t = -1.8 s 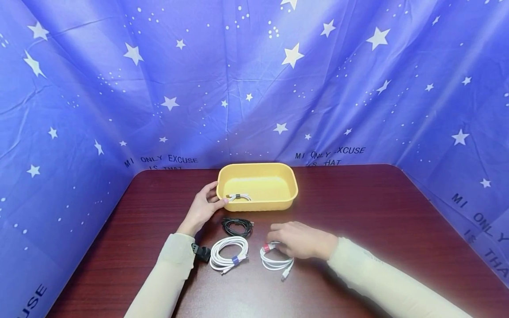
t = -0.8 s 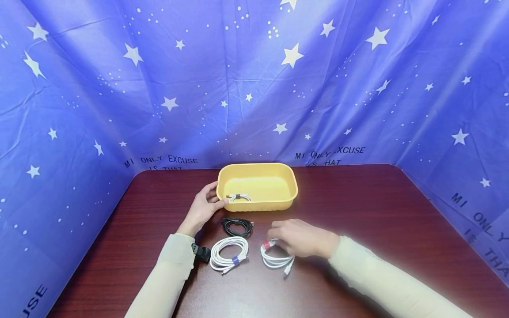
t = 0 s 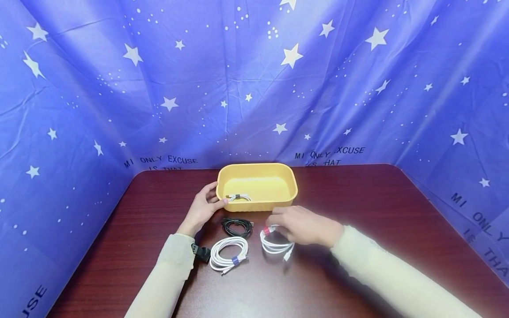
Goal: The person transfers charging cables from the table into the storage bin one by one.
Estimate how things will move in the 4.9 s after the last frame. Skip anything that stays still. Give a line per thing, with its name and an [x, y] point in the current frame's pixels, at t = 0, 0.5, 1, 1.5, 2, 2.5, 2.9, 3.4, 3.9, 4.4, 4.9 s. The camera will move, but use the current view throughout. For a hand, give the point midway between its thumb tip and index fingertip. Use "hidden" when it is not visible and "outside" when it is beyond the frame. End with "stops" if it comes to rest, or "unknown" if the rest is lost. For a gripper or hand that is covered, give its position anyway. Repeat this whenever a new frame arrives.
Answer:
white coiled cable with red tie: [277, 241] [276, 232] [275, 224] [276, 218] [274, 211] [273, 207] [271, 201] [270, 196] [269, 191] [267, 186] [268, 185]
right hand: [279, 231] [279, 221] [278, 214] [279, 205] [277, 200] [276, 196] [275, 192] [274, 186] [273, 181] [273, 177] [274, 175]

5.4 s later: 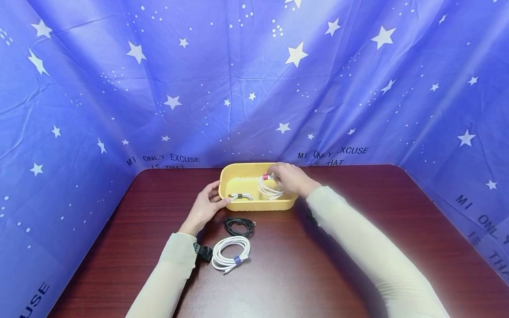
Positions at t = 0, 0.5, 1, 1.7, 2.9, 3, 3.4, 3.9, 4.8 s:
right hand: [278, 177] [277, 183] [274, 187] [275, 190] [279, 193] [278, 193] [276, 192] [276, 191] [274, 187]

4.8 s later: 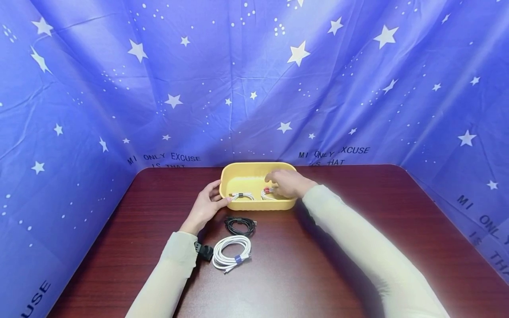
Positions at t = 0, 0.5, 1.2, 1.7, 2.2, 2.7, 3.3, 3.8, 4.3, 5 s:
right hand: [275, 187] [273, 186] [270, 190] [269, 192] [267, 194] [262, 199] [256, 207] [248, 214] [242, 222] [232, 237]

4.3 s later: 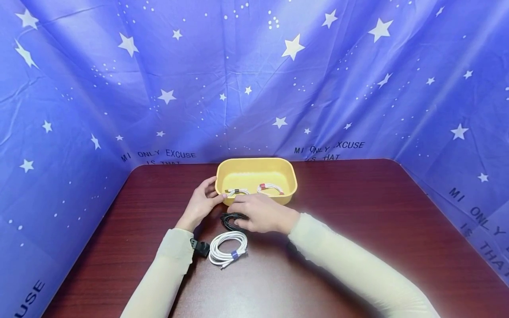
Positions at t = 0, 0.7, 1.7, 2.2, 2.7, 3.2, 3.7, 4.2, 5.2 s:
white coiled cable with blue tie: [227, 248] [227, 248] [228, 249] [228, 250] [229, 251] [230, 250] [230, 250] [233, 240] [237, 220]
right hand: [237, 218] [228, 233] [229, 241] [230, 239] [231, 241] [232, 240] [232, 240] [234, 231] [237, 210]

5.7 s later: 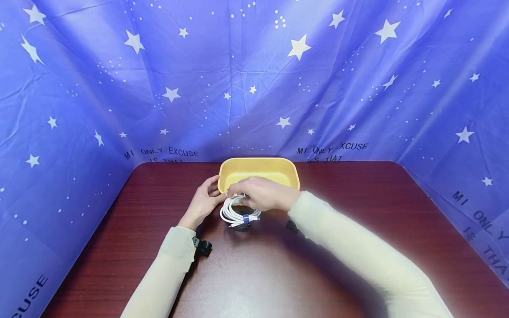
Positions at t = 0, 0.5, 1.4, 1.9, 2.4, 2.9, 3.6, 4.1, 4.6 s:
white coiled cable with blue tie: [240, 211] [243, 201] [242, 188] [242, 184] [242, 179] [242, 177] [243, 176] [241, 176] [240, 173]
right hand: [240, 202] [245, 189] [244, 178] [244, 173] [244, 168] [243, 167] [246, 167] [243, 167] [242, 164]

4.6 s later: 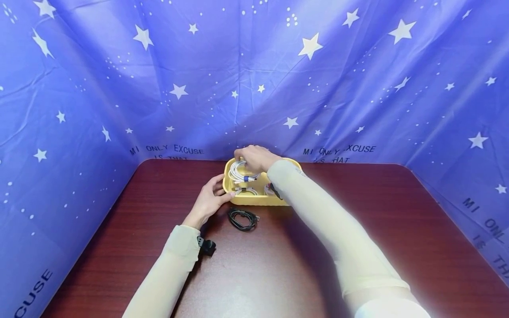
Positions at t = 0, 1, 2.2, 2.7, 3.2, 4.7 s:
right hand: [248, 164] [245, 169] [251, 172] [250, 173] [248, 169] [249, 179]

